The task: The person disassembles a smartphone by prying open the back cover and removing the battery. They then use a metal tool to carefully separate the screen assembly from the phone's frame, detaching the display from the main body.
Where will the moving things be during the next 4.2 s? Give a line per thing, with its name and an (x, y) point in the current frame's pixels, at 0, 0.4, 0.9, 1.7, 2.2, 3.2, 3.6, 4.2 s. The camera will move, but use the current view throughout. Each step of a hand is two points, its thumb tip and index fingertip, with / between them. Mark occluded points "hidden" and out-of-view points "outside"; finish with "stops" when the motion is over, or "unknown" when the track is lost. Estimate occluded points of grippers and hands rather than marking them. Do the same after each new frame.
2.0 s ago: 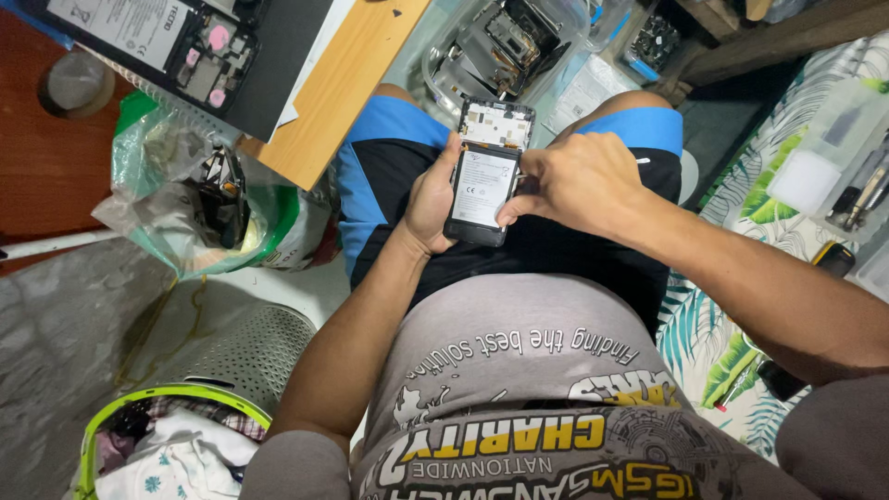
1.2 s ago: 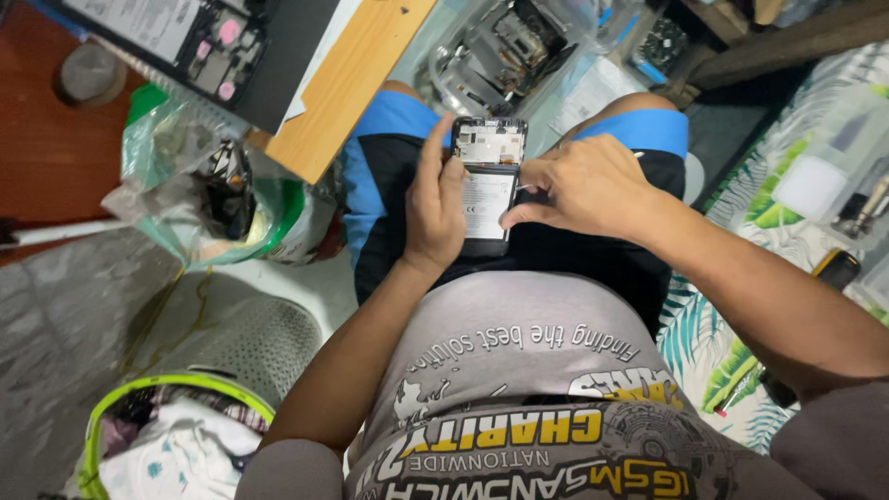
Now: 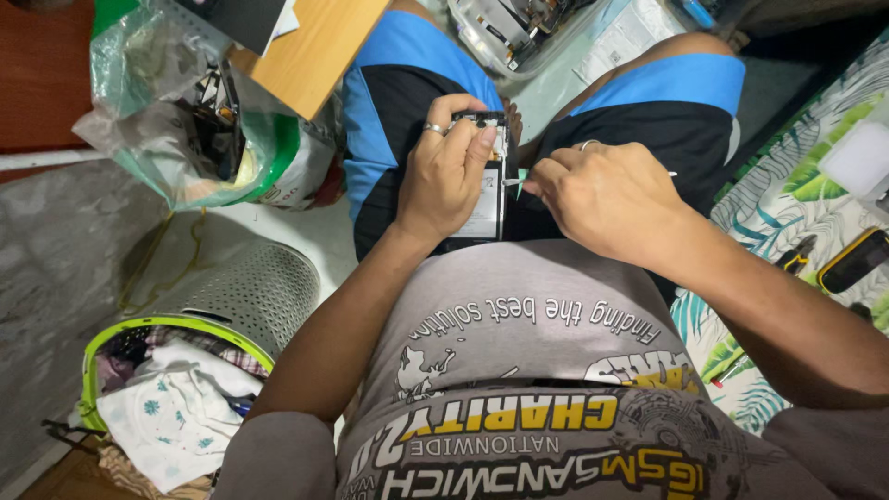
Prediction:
smartphone with cracked screen: (482, 176) (479, 176) (480, 174) (477, 174) (474, 175) (472, 171) (464, 165) (448, 112)
phone battery with white label: (482, 200) (480, 200) (480, 198) (477, 200) (473, 199) (470, 197) (466, 186) (451, 129)
thin metal pry tool: (586, 178) (581, 185) (512, 190) (508, 194) (573, 183) (502, 198) (521, 174) (554, 132)
left hand: (488, 129)/(483, 137) (486, 125)/(479, 140) (485, 125)/(479, 136) (477, 121)/(477, 136) (474, 120)/(468, 135) (470, 117)/(465, 138) (464, 105)/(454, 125) (441, 36)/(430, 69)
right hand: (528, 189)/(553, 187) (525, 196)/(547, 194) (530, 197)/(534, 189) (511, 202)/(515, 195) (521, 201)/(521, 188) (507, 210)/(519, 200) (504, 197)/(515, 181) (477, 200)/(518, 135)

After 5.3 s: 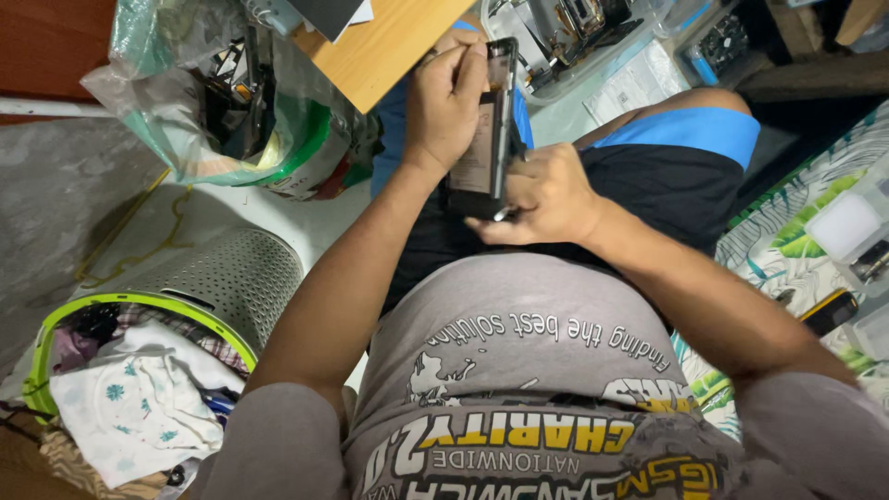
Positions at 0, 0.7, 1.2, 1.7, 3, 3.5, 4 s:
smartphone with cracked screen: (483, 129) (489, 127) (488, 131) (481, 139) (529, 101) stops
phone battery with white label: (476, 150) (486, 146) (484, 149) (476, 158) (507, 117) stops
thin metal pry tool: (506, 212) (592, 173) (577, 168) hidden (541, 172) (538, 181) (550, 185)
left hand: (483, 49)/(486, 67) (485, 55)/(475, 82) (490, 54)/(483, 81) (478, 58)/(475, 99) (522, 153)/(505, 76) (512, 152)/(518, 91) (513, 152)/(519, 90)
right hand: (475, 228)/(511, 201) (554, 188)/(545, 167) (541, 184)/(530, 179) (508, 189)/(519, 182) (521, 174)/(531, 154) (520, 175)/(529, 168) (520, 167)/(533, 167)

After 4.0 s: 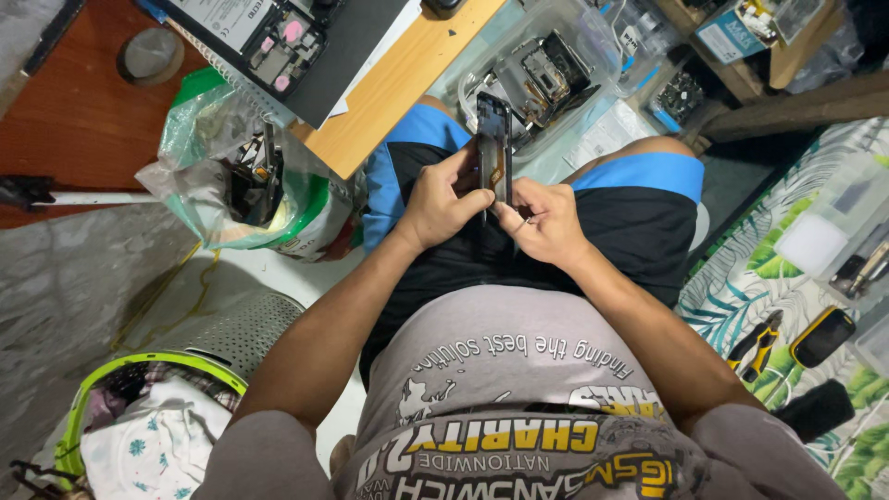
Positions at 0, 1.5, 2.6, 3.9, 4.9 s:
smartphone with cracked screen: (495, 153) (503, 141) (527, 118) (512, 137) (562, 117)
phone battery with white label: (479, 164) (480, 147) (488, 157) (812, 33) hidden
thin metal pry tool: (525, 219) (517, 198) hidden (785, 97) (810, 73)
left hand: (489, 193)/(490, 142) (489, 145)/(484, 157) (482, 128)/(500, 134) (479, 127)/(500, 141) (539, 147)/(545, 91)
right hand: (497, 205)/(509, 205) (496, 194)/(502, 187) (525, 161)/(520, 147) (814, 56)/(815, 55) (791, 49)/(777, 63)

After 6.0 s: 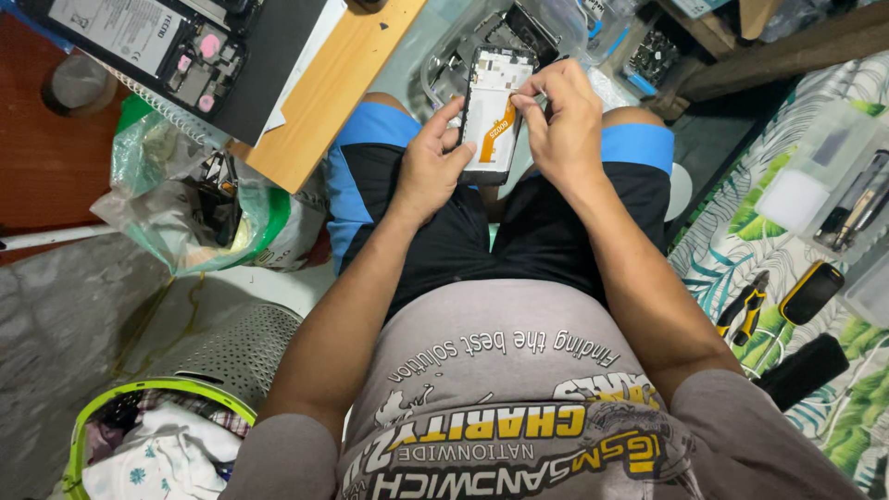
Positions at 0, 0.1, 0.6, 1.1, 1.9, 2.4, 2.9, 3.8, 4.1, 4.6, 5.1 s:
smartphone with cracked screen: (495, 117) (493, 115) (493, 121) (473, 100) (485, 110) (491, 108) (492, 110) (489, 117) stops
left hand: (475, 147)/(466, 98) (470, 145)/(463, 99) (469, 145)/(465, 103) (458, 131)/(444, 90) (468, 140)/(454, 96) (479, 149)/(466, 107) (482, 157)/(469, 111) (473, 152)/(463, 108) (473, 146)/(462, 100) stops
right hand: (518, 96)/(528, 93) (517, 105)/(526, 101) (509, 140)/(518, 138) (486, 176)/(490, 171) (511, 133)/(523, 108) (497, 134)/(503, 118) (498, 127)/(502, 128) (499, 147)/(507, 145) (511, 142)/(505, 126) (495, 142)/(492, 140) (498, 155)/(497, 150)

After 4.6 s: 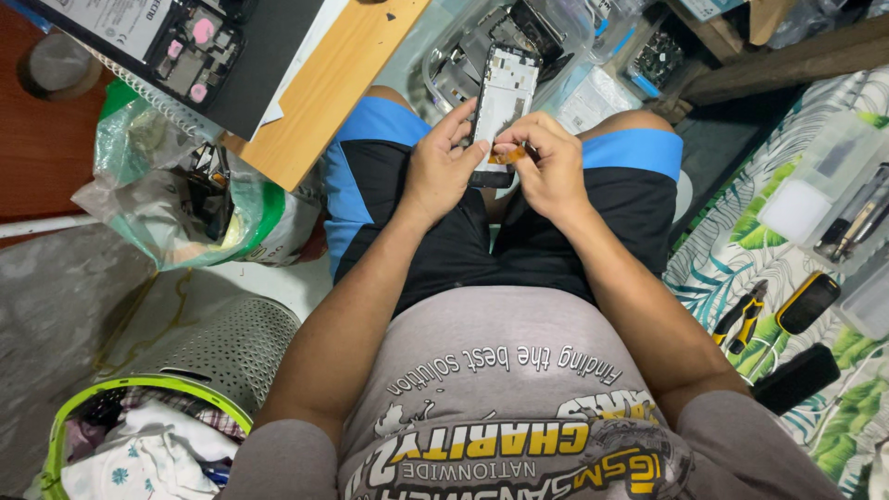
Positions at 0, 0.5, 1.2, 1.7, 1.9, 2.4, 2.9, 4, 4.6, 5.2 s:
smartphone with cracked screen: (503, 115) (504, 118) (508, 111) (515, 119) (511, 125) (506, 118) (485, 104) (486, 167) (492, 168) (490, 147)
thin metal pry tool: hidden hidden hidden hidden hidden hidden hidden (512, 228) (516, 215) (533, 195)
left hand: (485, 144)/(476, 98) (481, 143)/(477, 98) (485, 145)/(478, 96) (488, 143)/(489, 102) (487, 142)/(489, 101) (480, 138)/(476, 94) (469, 133)/(454, 97) (489, 214)/(512, 176) (495, 214)/(506, 174) (486, 179)/(488, 142)
right hand: (504, 143)/(501, 140) (507, 156)/(507, 151) (509, 162)/(511, 142) (513, 161)/(503, 151) (517, 167)/(503, 157) (512, 182)/(504, 172) (503, 173)/(518, 147) (531, 137)/(517, 146) (557, 108)/(506, 137) (534, 137)/(515, 141)

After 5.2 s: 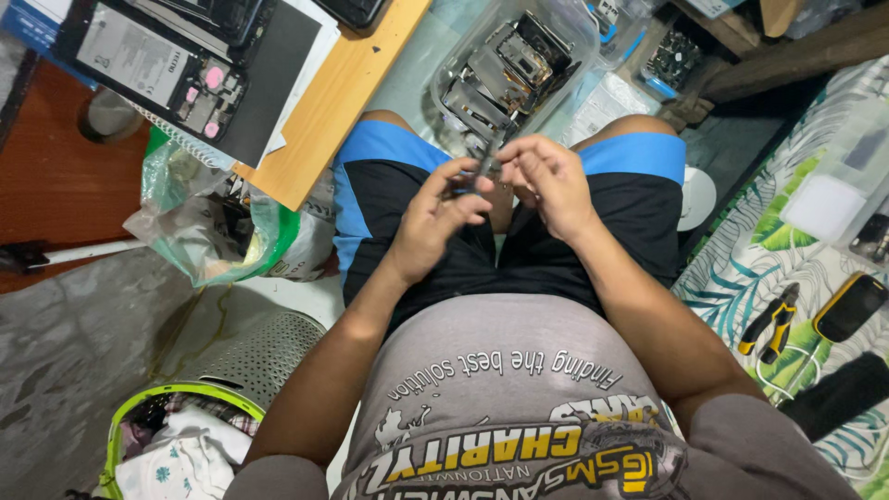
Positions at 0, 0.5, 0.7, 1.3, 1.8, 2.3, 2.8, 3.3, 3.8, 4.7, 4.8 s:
smartphone with cracked screen: (483, 167) (452, 202) (450, 196) (445, 207) (451, 213) (444, 215) (438, 202) (443, 201) (442, 196) (440, 206) (444, 206)
thin metal pry tool: (531, 210) (545, 191) (557, 199) (521, 165) (523, 168) (505, 176) hidden hidden hidden hidden hidden
small razor blade: hidden hidden hidden hidden hidden hidden hidden hidden hidden (468, 101) (476, 132)
left hand: (478, 200)/(481, 163) (422, 184)/(478, 175) (418, 172)/(479, 170) (412, 181)/(477, 184) (417, 198)/(479, 190) (421, 202)/(471, 174) (413, 185)/(461, 173) (421, 180)/(471, 175) (418, 172)/(471, 170) (398, 192)/(474, 186) (404, 189)/(477, 189)
right hand: (527, 154)/(510, 158) (575, 128)/(539, 145) (548, 145)/(535, 147) (524, 173)/(517, 147) (515, 175)/(513, 162) (492, 178)/(496, 161) (494, 87)/(480, 67) unknown

